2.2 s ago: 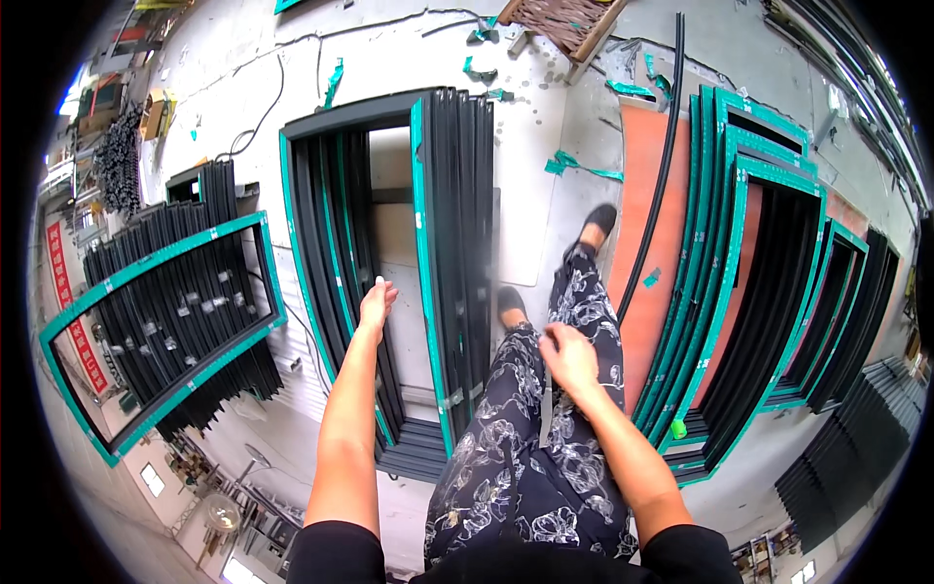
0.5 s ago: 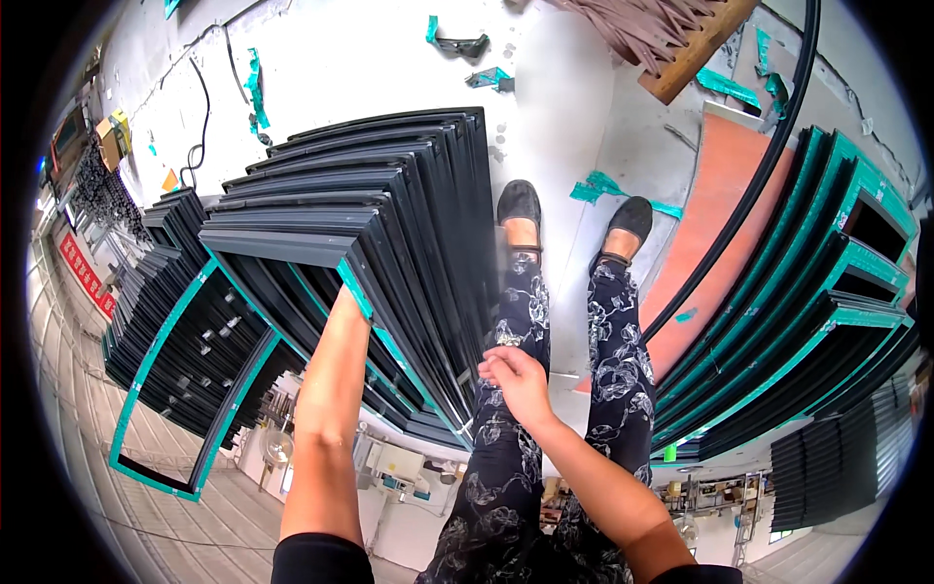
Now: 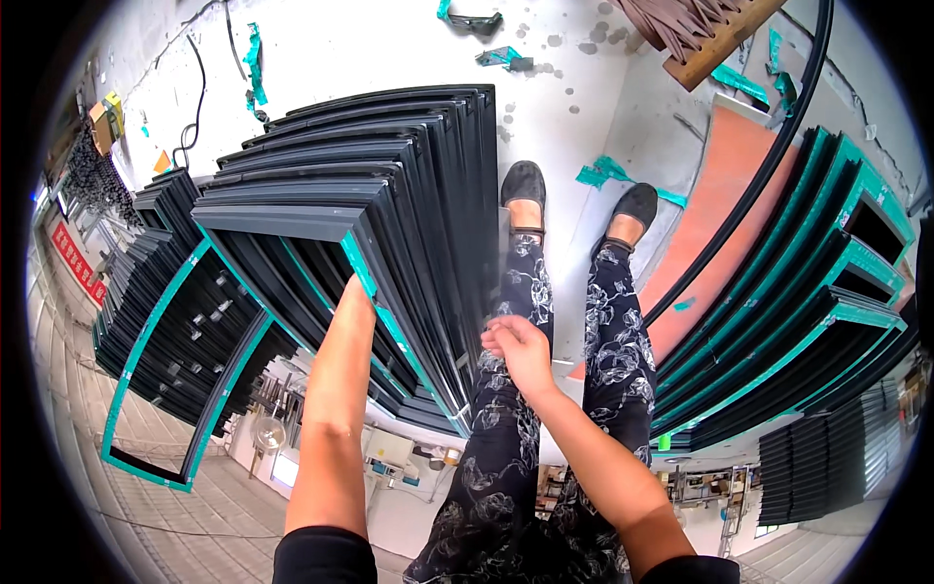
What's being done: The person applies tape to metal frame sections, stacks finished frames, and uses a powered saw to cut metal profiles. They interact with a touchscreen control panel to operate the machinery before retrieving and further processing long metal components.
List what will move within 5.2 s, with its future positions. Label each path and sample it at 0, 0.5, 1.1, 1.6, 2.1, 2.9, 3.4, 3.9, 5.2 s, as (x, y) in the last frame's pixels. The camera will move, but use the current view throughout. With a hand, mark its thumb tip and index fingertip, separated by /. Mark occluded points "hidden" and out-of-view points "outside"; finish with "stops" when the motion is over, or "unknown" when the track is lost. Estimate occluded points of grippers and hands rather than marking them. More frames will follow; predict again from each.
left hand: (368, 226)/(385, 225) (365, 236)/(382, 235) (345, 295)/(361, 289) (459, 454)/(412, 404) (485, 440)/(431, 381) outside/(666, 545) unknown
right hand: (497, 327)/(489, 324) (490, 333)/(482, 330) (534, 368)/(543, 358) (546, 449)/(592, 412) (641, 445)/(638, 436) (684, 452)/(679, 446) (818, 453)/(810, 448) (898, 338)/(887, 322) unknown

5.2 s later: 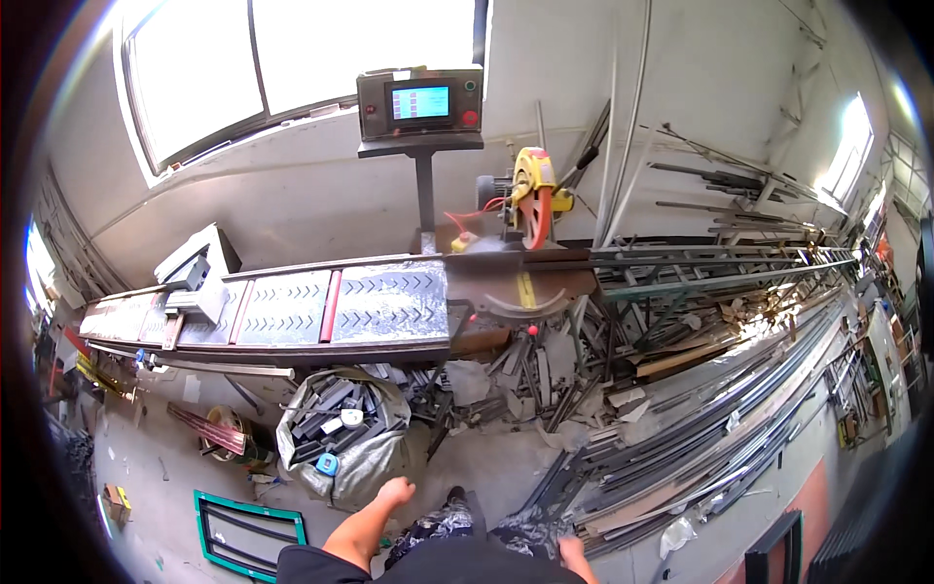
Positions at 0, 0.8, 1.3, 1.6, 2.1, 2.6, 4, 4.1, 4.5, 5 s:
long black metal profile: hidden hidden hidden (504, 282) (450, 292) (436, 298) (367, 282) (367, 280) (375, 278) (393, 273)
left hand: (414, 487)/(407, 487) (450, 426)/(448, 433) (488, 387)/(485, 393) (440, 323)/(438, 324) (442, 298)/(438, 287) (390, 309)/(388, 305) (466, 284)/(463, 279) stops
right hand: (557, 538)/(557, 540) (592, 306)/(595, 304) (581, 273)/(580, 265) (471, 287)/(469, 285) (516, 316)/(516, 315) (511, 290)/(510, 297) (517, 280)/(516, 287) (519, 279)/(518, 286) (519, 276)/(519, 282) (501, 272)/(499, 274)

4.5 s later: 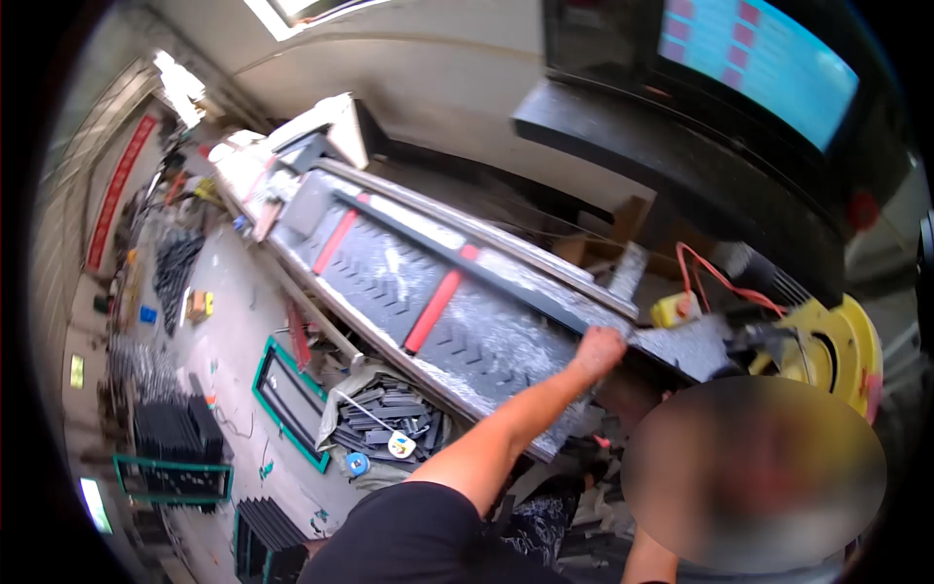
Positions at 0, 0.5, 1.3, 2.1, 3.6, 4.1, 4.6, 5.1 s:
long black metal profile: (493, 277) (510, 295) (515, 294) (520, 293) (513, 295) (464, 383) (432, 384) (410, 376)
yellow miter saw head with black handle: (829, 358) (829, 358) (785, 426) (737, 421) (765, 430) (813, 406) (827, 389) (830, 392)
left hand: (616, 357)/(613, 351) (607, 359)/(608, 346) (603, 353)/(601, 341) (590, 342)/(588, 330) (596, 363)/(591, 349) (587, 455)/(588, 444) (559, 461)/(557, 446) (705, 274)/(710, 258)
right hand: (682, 383)/(677, 390) (656, 406)/(652, 405) outside/(760, 557) (655, 557)/(665, 556) (698, 579)/(715, 573) (792, 569)/(818, 547) unknown

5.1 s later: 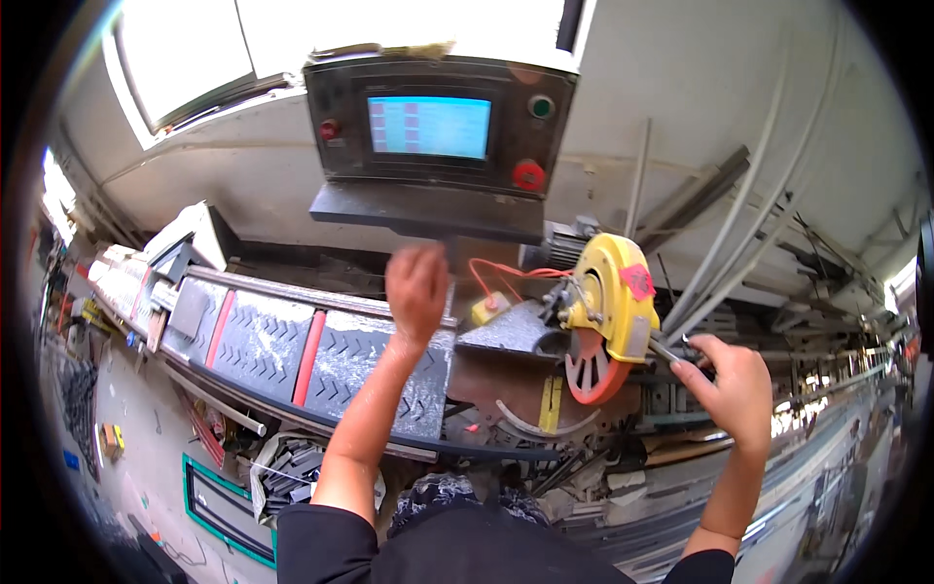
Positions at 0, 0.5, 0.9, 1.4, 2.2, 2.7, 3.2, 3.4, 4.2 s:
left hand: (441, 261)/(440, 250) (445, 178)/(460, 146) (445, 181)/(467, 154) (368, 165)/(350, 144) (317, 182)/(322, 179) unknown
right hand: (678, 366)/(697, 350) (674, 369)/(694, 348) (675, 370)/(697, 347) (503, 286)/(518, 241) (398, 182)/(383, 150) (412, 175)/(405, 142) (412, 169)/(403, 127) (412, 169)/(400, 123) (412, 176)/(408, 150)

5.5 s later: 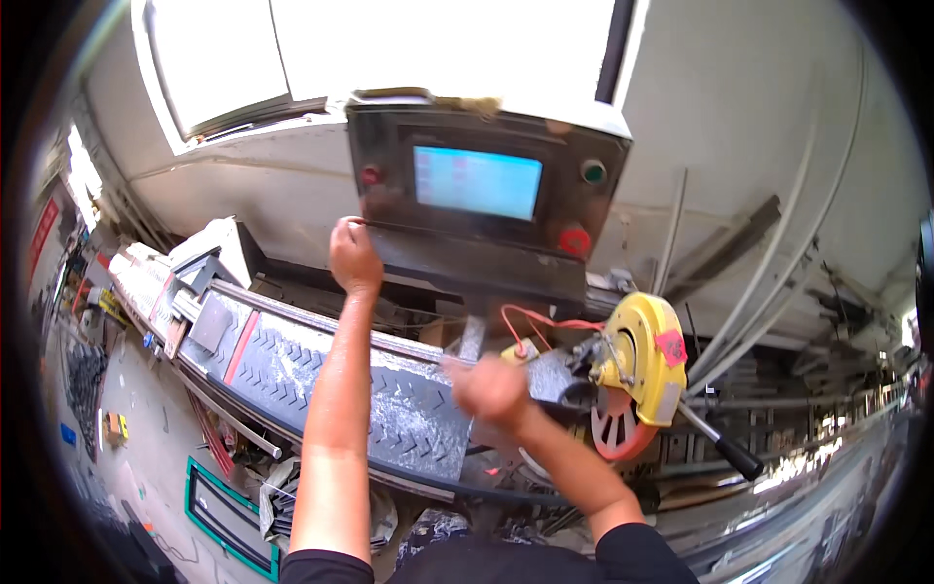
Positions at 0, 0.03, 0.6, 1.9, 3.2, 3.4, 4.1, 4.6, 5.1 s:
long black metal profile: (295, 441) (295, 441) (295, 441) (295, 441) (295, 441) (295, 441) (295, 441) (295, 441) (461, 503)
black metal profile offcut: hidden hidden hidden (445, 403) (443, 556) outside outside outside (454, 558)
left hand: (353, 223)/(359, 220) (353, 223)/(359, 219) (342, 214)/(349, 210) (413, 369)/(405, 361) (396, 510)/(405, 498) (426, 558)/(437, 558) outside outside (435, 462)/(437, 441)
right hand: (467, 369)/(457, 356) (455, 409)/(443, 398) (639, 459)/(645, 451) (527, 506)/(526, 500) outside outside outside outside outside

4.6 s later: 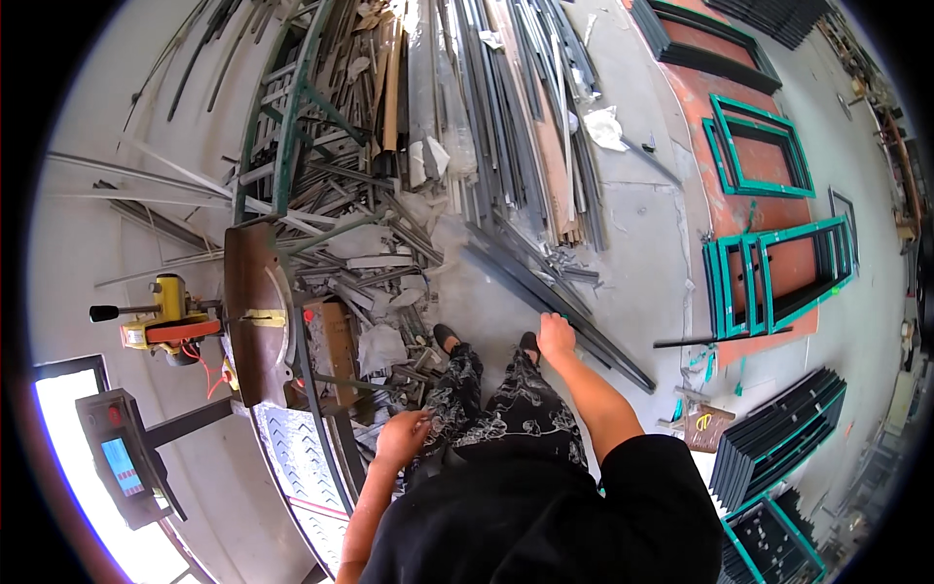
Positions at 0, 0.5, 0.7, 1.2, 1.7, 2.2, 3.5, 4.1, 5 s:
long black metal profile: (321, 435) (326, 430) (327, 427) (324, 420) (350, 299) (635, 359) (789, 171) (835, 251) (822, 243)
left hand: (427, 425)/(424, 417) (335, 427)/(317, 429) (337, 429)/(323, 437) (335, 422)/(328, 431) (354, 334)/(352, 333) (560, 362)/(539, 360) (767, 212)/(767, 212) (806, 261)/(806, 263) (801, 240)/(799, 243)
right hand: (544, 330)/(547, 323) (513, 366)/(519, 363) (508, 359)/(513, 355) (465, 351)/(472, 347) (473, 354)/(479, 351) (603, 362)/(607, 350) (759, 300)/(764, 307) (788, 277)/(782, 288) (793, 247)/(786, 253)

